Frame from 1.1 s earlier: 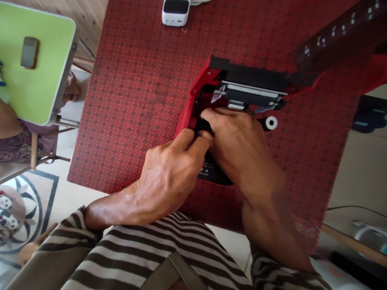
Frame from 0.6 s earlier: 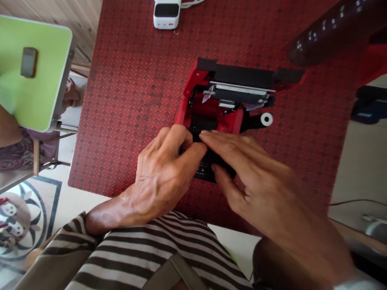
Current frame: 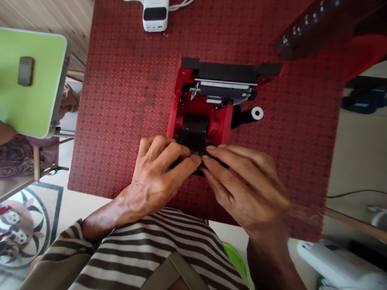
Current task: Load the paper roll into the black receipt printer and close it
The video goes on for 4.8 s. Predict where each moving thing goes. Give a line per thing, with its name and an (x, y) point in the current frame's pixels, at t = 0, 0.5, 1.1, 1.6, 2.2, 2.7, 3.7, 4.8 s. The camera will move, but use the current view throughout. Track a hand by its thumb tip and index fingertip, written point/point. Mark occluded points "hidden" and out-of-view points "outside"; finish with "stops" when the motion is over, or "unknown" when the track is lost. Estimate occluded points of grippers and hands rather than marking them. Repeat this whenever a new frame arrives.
black and red receipt printer: (204, 114) (204, 114) (202, 130) (202, 130) (204, 131) (204, 132) (199, 133) (207, 119)
left hand: (191, 158)/(199, 158) (191, 173)/(197, 165) (184, 176)/(200, 169) (185, 175)/(203, 168) (186, 174)/(190, 153) (169, 148)/(171, 128) (168, 142)/(167, 131) (155, 131)/(163, 128)
right hand: (206, 161)/(200, 158) (261, 119)/(286, 44) (219, 139)/(202, 127) (221, 152)/(197, 143) (227, 154)/(207, 133) (225, 167)/(218, 149) (226, 168)/(214, 153) (189, 120)/(182, 126)

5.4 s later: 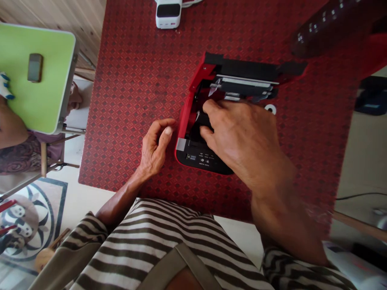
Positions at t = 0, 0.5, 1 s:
black and red receipt printer: (221, 115) (215, 117) (211, 118)
black paper roll with white end: (204, 119) (293, 130) (257, 150)
right hand: (201, 120)/(198, 121) (262, 138)/(273, 124) (244, 154)/(255, 146)

